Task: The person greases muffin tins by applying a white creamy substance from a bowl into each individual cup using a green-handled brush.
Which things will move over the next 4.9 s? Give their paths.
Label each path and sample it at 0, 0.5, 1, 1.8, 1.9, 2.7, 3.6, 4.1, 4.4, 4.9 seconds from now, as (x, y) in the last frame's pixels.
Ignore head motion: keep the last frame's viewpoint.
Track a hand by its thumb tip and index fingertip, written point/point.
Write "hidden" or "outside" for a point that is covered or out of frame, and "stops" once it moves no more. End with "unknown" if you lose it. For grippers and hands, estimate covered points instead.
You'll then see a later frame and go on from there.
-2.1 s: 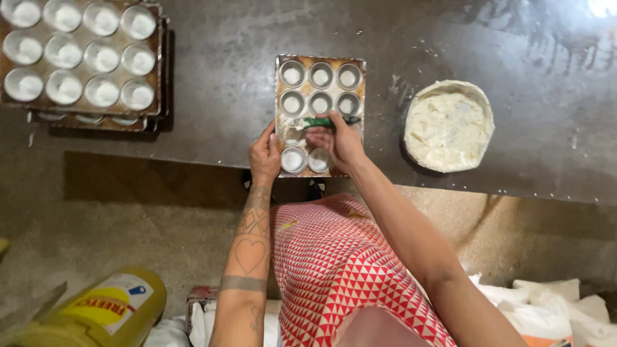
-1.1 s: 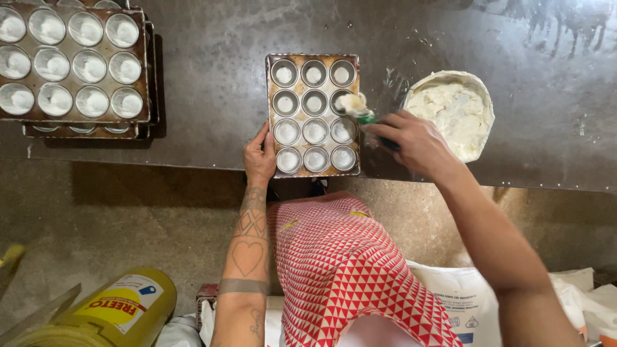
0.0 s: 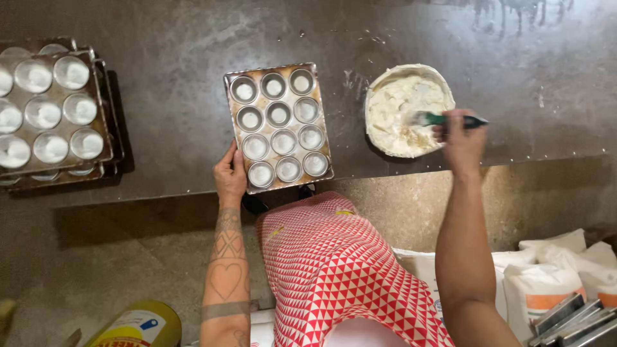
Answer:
green-handled brush: (439, 120) (441, 119) (282, 123) (452, 107) (425, 113) (248, 124) (459, 116) (388, 112) (312, 97) (335, 84)
right hand: (452, 108)/(441, 115) (451, 109)/(440, 112) (300, 136)/(284, 126) (466, 97)/(457, 102) (447, 101)/(438, 106) (259, 138)/(252, 133) (479, 102)/(464, 109) (396, 115)/(394, 109) (322, 111)/(312, 102) (361, 80)/(340, 80)

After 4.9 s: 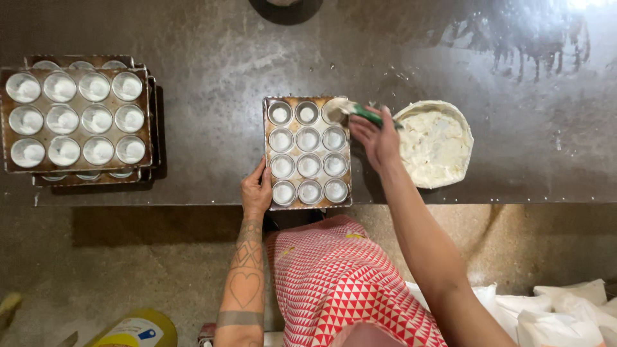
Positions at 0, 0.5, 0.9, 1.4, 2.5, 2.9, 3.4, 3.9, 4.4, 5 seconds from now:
green-handled brush: (362, 113) (468, 150) (434, 145) (306, 115) (467, 148) (310, 132) (302, 100) (352, 178) (352, 173) (427, 141)
twelve-cup metal muffin tin: (308, 152) (307, 152) (308, 152) (306, 152) (308, 151) (308, 152) (309, 154) (313, 154) (314, 145) (219, 113)
left hand: (269, 167)/(263, 156) (269, 167)/(264, 156) (268, 168)/(263, 157) (266, 170)/(262, 158) (269, 168)/(263, 157) (269, 169)/(263, 157) (271, 172)/(266, 160) (274, 176)/(267, 168) (275, 189)/(268, 186) (168, 189)/(169, 185)
right hand: (388, 111)/(368, 109) (482, 143)/(468, 145) (446, 142)/(438, 140) (305, 122)/(306, 116) (477, 141)/(464, 144) (333, 155)/(312, 137) (303, 87)/(298, 101) (376, 173)/(357, 173) (370, 170)/(355, 168) (466, 152)/(439, 147)

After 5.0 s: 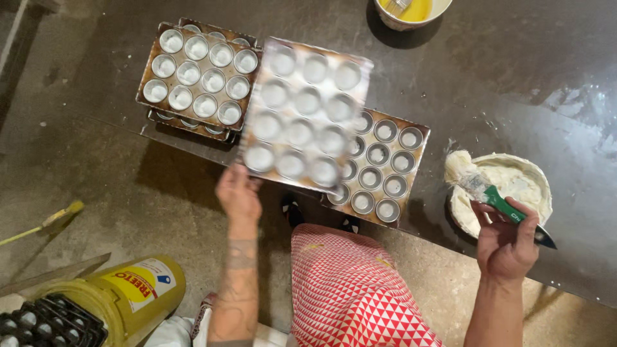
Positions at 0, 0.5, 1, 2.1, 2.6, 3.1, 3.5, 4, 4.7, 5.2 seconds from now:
green-handled brush: (497, 200) (458, 200) (457, 227) (422, 221) (404, 210) (560, 232) (514, 217) (366, 209) (548, 217) (461, 206)
twelve-cup metal muffin tin: (305, 116) (206, 77) (202, 85) stops
left hand: (239, 166)/(242, 163) (151, 113)/(155, 111) (249, 166)/(252, 165) (332, 170)/(328, 161) (333, 170)/(330, 161) (334, 169)/(332, 162) (333, 171)/(332, 162) (332, 172)/(329, 164) (336, 171)/(335, 163) (335, 171)/(334, 160)
right hand: (539, 222)/(509, 209) (487, 210)/(467, 200) (486, 235)/(465, 226) (425, 244)/(422, 227) (418, 202)/(407, 207) (574, 230)/(564, 234) (516, 217)/(515, 216) (369, 233)/(366, 220) (562, 213)/(556, 218) (466, 218)/(466, 210)

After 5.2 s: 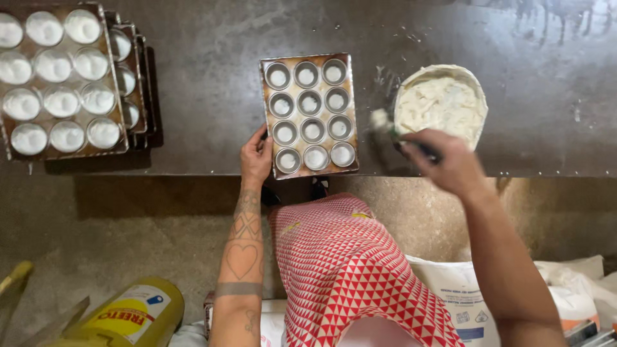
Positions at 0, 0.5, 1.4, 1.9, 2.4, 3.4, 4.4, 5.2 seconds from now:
green-handled brush: (402, 138) (280, 165) (477, 121) (357, 142) (357, 119) (376, 136) (443, 123) (340, 140)
right hand: (409, 150)/(407, 140) (277, 170)/(284, 165) (479, 110)/(484, 115) (379, 163)/(363, 153) (368, 105)/(355, 111) (386, 153)/(383, 141) (461, 117)/(446, 115) (351, 164)/(344, 148)

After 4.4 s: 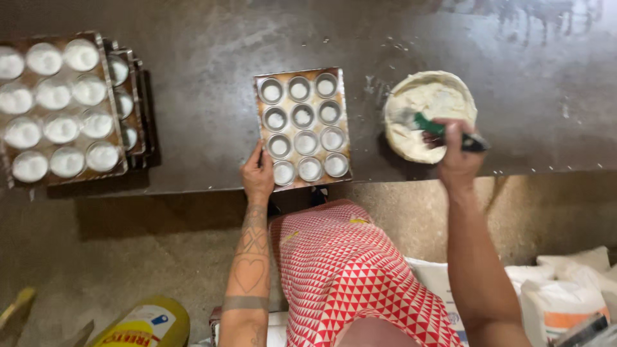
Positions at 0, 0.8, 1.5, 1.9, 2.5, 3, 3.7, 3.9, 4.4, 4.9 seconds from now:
green-handled brush: (436, 129) (337, 150) (304, 138) (477, 113) (379, 122) (330, 99) (481, 107) (456, 110) (314, 130) (321, 113)
right hand: (452, 123)/(437, 121) (349, 173)/(342, 158) (318, 126)/(301, 132) (488, 106)/(479, 111) (391, 139)/(385, 125) (323, 94)/(330, 100) (490, 98)/(487, 104) (453, 106)/(459, 106) (336, 147)/(313, 137) (336, 102)/(323, 106)

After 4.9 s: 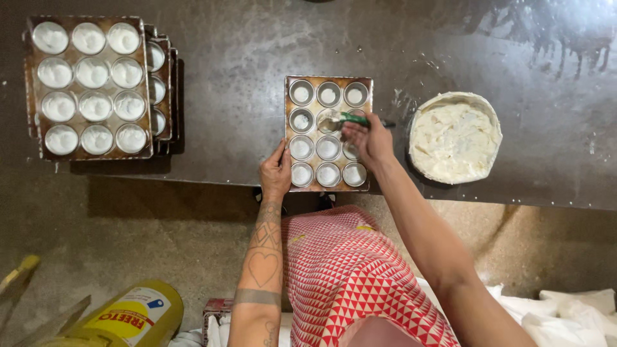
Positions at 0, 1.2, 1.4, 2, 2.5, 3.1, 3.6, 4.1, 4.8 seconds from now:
green-handled brush: (352, 119) (324, 135) (300, 130) (443, 122) (487, 127) (358, 105) (412, 106) (489, 126) (340, 108)
right hand: (369, 109)/(355, 112) (350, 154)/(324, 140) (308, 142)/(306, 138) (461, 121)/(448, 119) (487, 121)/(489, 122) (364, 115)/(356, 107) (435, 113)/(418, 109) (494, 122)/(497, 122) (354, 122)/(342, 114)

